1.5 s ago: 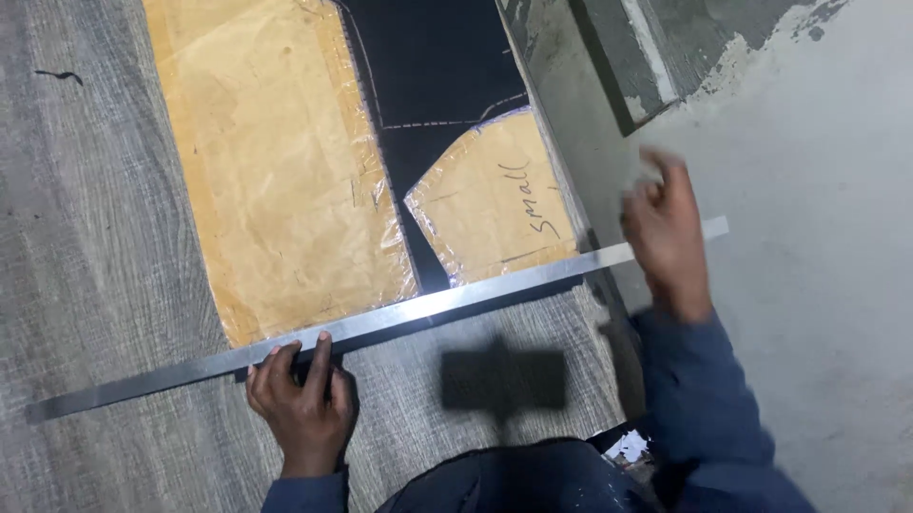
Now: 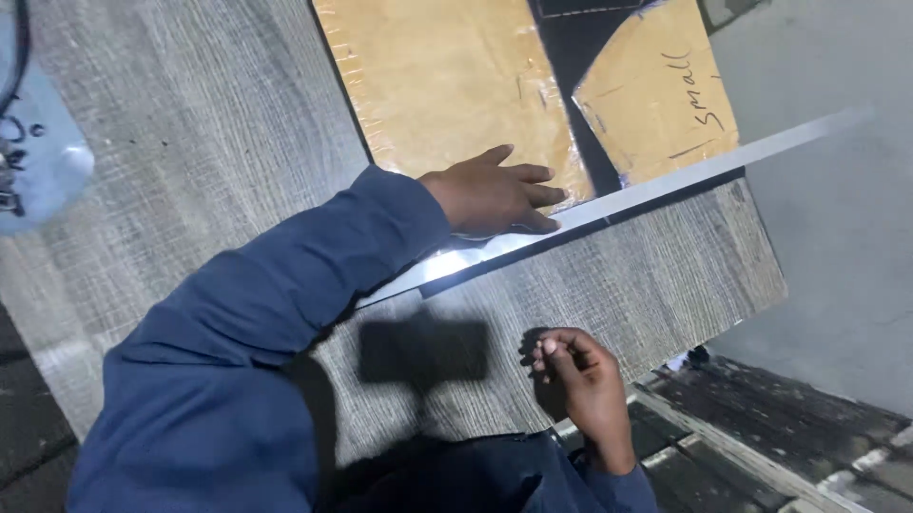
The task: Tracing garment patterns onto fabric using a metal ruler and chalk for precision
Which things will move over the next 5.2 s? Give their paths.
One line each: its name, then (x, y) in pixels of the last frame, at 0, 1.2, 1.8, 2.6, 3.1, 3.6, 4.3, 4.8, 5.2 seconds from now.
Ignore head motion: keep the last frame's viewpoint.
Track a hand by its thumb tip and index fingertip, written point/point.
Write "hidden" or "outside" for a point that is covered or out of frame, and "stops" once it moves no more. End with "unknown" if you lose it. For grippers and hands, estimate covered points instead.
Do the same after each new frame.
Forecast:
long metal ruler: (571, 218) (521, 238) (553, 221) (530, 230) (531, 230) (516, 239) (510, 237) (523, 234) (520, 237)
small piece of tailor's chalk: (544, 346) hidden hidden (578, 220) (510, 249) (417, 289) (406, 291) (545, 231) (592, 211)
left hand: (502, 219)/(550, 230) (475, 249)/(541, 224) (466, 256)/(538, 224) (469, 252)/(535, 223) (457, 268)/(528, 237) (450, 285)/(527, 239) (452, 281)/(531, 238) (468, 266)/(537, 225) (468, 259)/(529, 229)
right hand: (548, 342)/(539, 339) (568, 266)/(599, 207) (570, 270)/(597, 206) (576, 220)/(579, 221) (506, 250)/(509, 255) (417, 285)/(424, 293) (404, 291)/(412, 297) (546, 233)/(547, 232) (585, 217)/(587, 215)

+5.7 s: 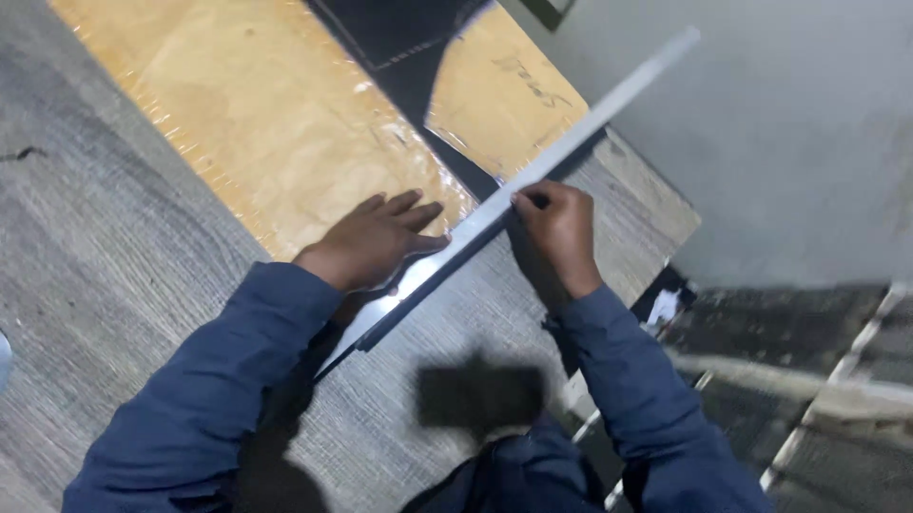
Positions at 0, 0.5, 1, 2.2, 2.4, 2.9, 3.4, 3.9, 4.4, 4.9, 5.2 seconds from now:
long metal ruler: (468, 231) (467, 218) (464, 216) (453, 208) (449, 203) (499, 291) (460, 358) (444, 365) (436, 380) (428, 401) (428, 401)
large brown paper pattern: (250, 100) (250, 100) (250, 100) (250, 100) (250, 100) (250, 100) (250, 100) (250, 100) (250, 100) (270, 107) (294, 114)
small piece of tailor's chalk: (515, 197) (523, 202) (562, 173) (656, 231) (610, 325) (670, 343) hidden hidden hidden (563, 297) (555, 309)
left hand: (402, 277)/(439, 247) (484, 230)/(487, 223) (456, 224)/(505, 213) (467, 253)/(500, 225) (499, 288)/(513, 229) (532, 321)/(531, 312) (476, 395)/(470, 379) (473, 397)/(457, 388) (468, 388)/(444, 380) (398, 278)/(380, 233) (394, 263)/(386, 221)
right hand: (517, 195)/(519, 191) (522, 205)/(520, 198) (562, 175)/(558, 177) (664, 222)/(650, 238) (614, 323)/(610, 323) (673, 343)/(664, 335) (644, 372)/(627, 393) (612, 386)/(594, 378) (621, 368)/(611, 376) (567, 296)/(543, 257) (557, 305)/(537, 234)

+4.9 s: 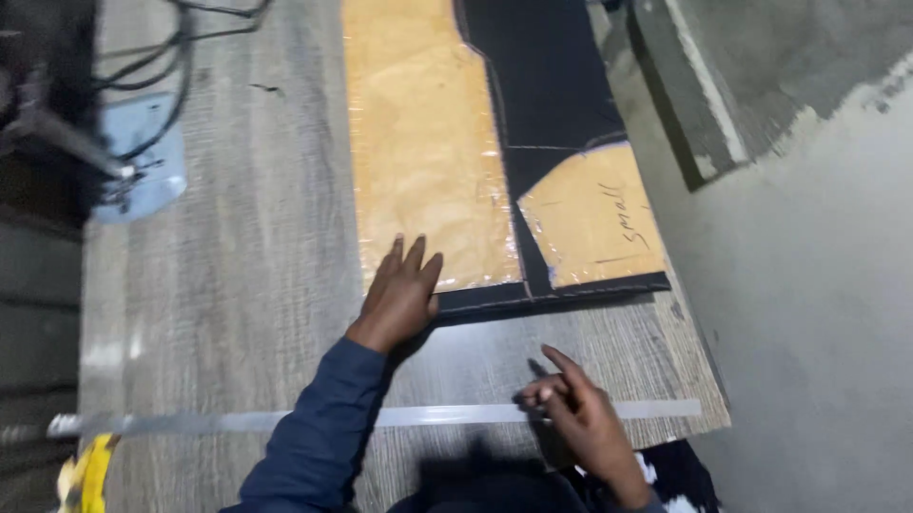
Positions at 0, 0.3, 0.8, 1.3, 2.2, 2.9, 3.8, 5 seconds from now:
large brown paper pattern: (421, 135) (430, 147) (242, 154) (257, 248) stops
brown paper pattern labeled small: (595, 217) (595, 217) (595, 217) (594, 217) (596, 215) (592, 239) (602, 240) (602, 240)
folded black fabric: (528, 78) (528, 78) (528, 78) (516, 137) (513, 150) (505, 194) (507, 200) (500, 216)
small piece of tailor's chalk: (542, 393) (525, 392) (657, 368) hidden hidden hidden hidden hidden
left hand: (429, 298)/(437, 257) (432, 284)/(446, 250) (204, 343)/(213, 345) (371, 286)/(340, 286) (404, 278)/(393, 299) (421, 306)/(399, 323) (523, 312)/(493, 278) (417, 319)/(391, 295)
right hand: (545, 394)/(547, 351) (528, 390)/(548, 325) (664, 357)/(646, 329) (633, 257)/(651, 253) (642, 237)/(661, 271) (643, 269)/(652, 289) (564, 328)/(570, 289) (639, 288)/(655, 270)

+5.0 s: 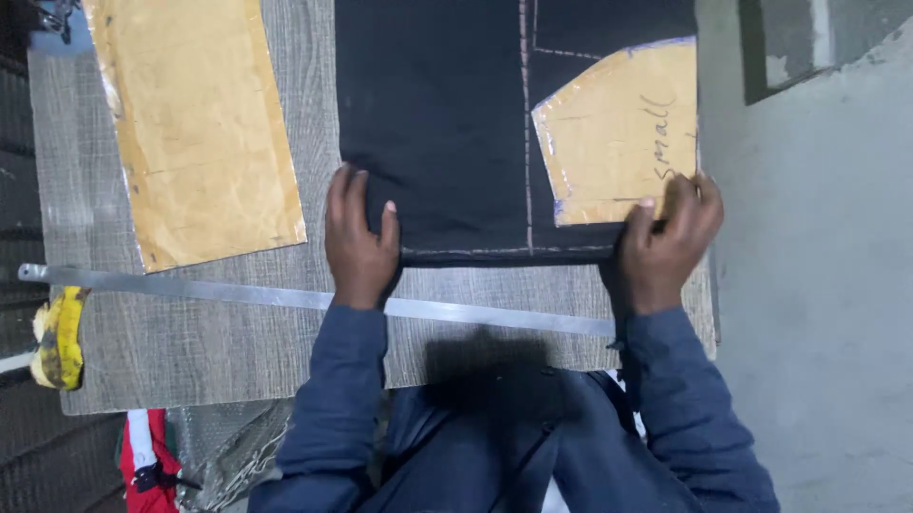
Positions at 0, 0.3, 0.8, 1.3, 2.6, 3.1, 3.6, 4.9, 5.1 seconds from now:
brown paper pattern labeled small: (621, 135) (618, 136) (627, 137) (620, 148) stops
folded black fabric: (499, 86) (506, 37) outside (521, 19) (518, 84) stops
left hand: (389, 205)/(360, 173) (381, 192)/(360, 184) (400, 199)/(386, 194) (377, 199)/(381, 207) (450, 150)/(418, 87) (432, 136)/(400, 79) unknown
right hand: (652, 197)/(678, 178) (663, 195)/(678, 206) (663, 186)/(659, 212) (672, 202)/(657, 226) (591, 180)/(629, 121) (594, 173)/(624, 122) (592, 175)/(626, 122) (592, 163)/(623, 115) (596, 172)/(627, 122)

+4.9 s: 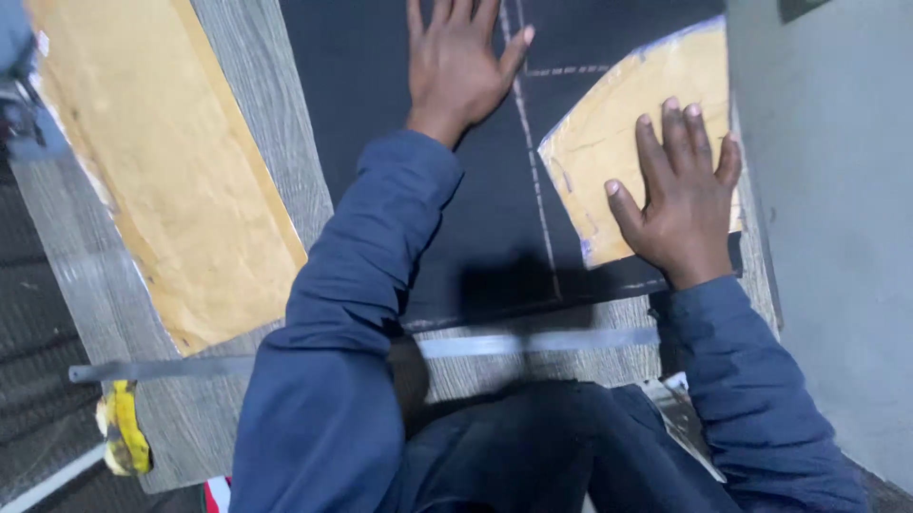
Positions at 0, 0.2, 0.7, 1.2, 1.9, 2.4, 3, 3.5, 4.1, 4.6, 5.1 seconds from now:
brown paper pattern labeled small: (639, 150) (639, 150) (639, 150) (639, 150) (639, 150) (639, 150) (639, 150) (655, 139) (642, 157) (667, 139) (642, 151)
small piece of tailor's chalk: hidden hidden hidden (848, 220) hidden hidden (814, 116) (840, 51) hidden hidden hidden
right hand: (611, 178)/(642, 112) (618, 188)/(648, 119) (625, 224)/(668, 158) (860, 228)/(862, 199) (912, 328)/(888, 328) (832, 282)/(802, 263) (827, 116)/(800, 93) (848, 53)/(812, 46) outside outside outside

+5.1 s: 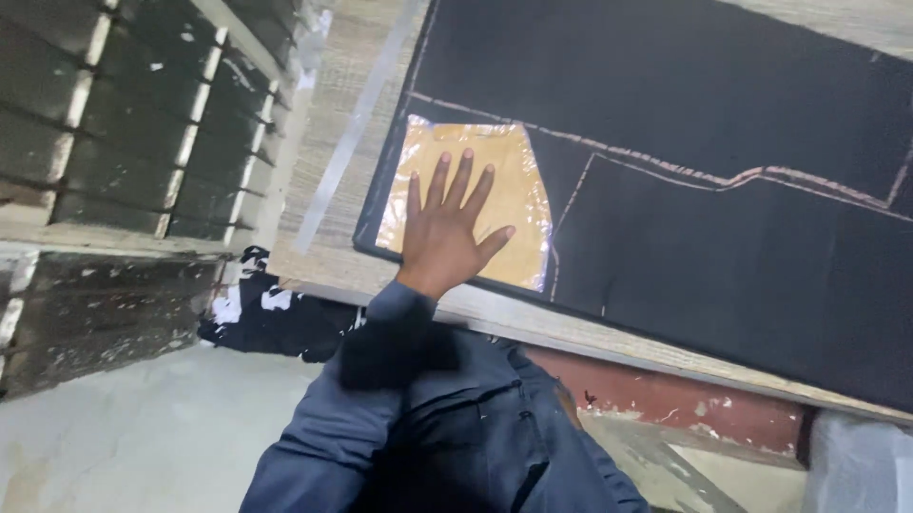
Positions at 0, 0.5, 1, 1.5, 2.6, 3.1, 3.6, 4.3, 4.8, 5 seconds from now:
small piece of tailor's chalk: hidden hidden hidden (551, 317) (505, 131) (514, 154) (523, 177) (514, 171) (509, 141) (501, 127)
left hand: (513, 230)/(492, 171) (506, 234)/(488, 171) (512, 239)/(506, 159) (506, 244)/(513, 185) (491, 241)/(500, 184) (492, 252)/(499, 183) (495, 250)/(501, 178) (497, 247)/(501, 180) stops
right hand: outside (489, 420)/(488, 423) (530, 385)/(532, 396) (548, 318)/(560, 295) (507, 135)/(506, 128) (516, 174)/(515, 170) (526, 185)/(522, 175) (515, 178)/(512, 170) (510, 148)/(508, 139) (505, 134)/(501, 127)

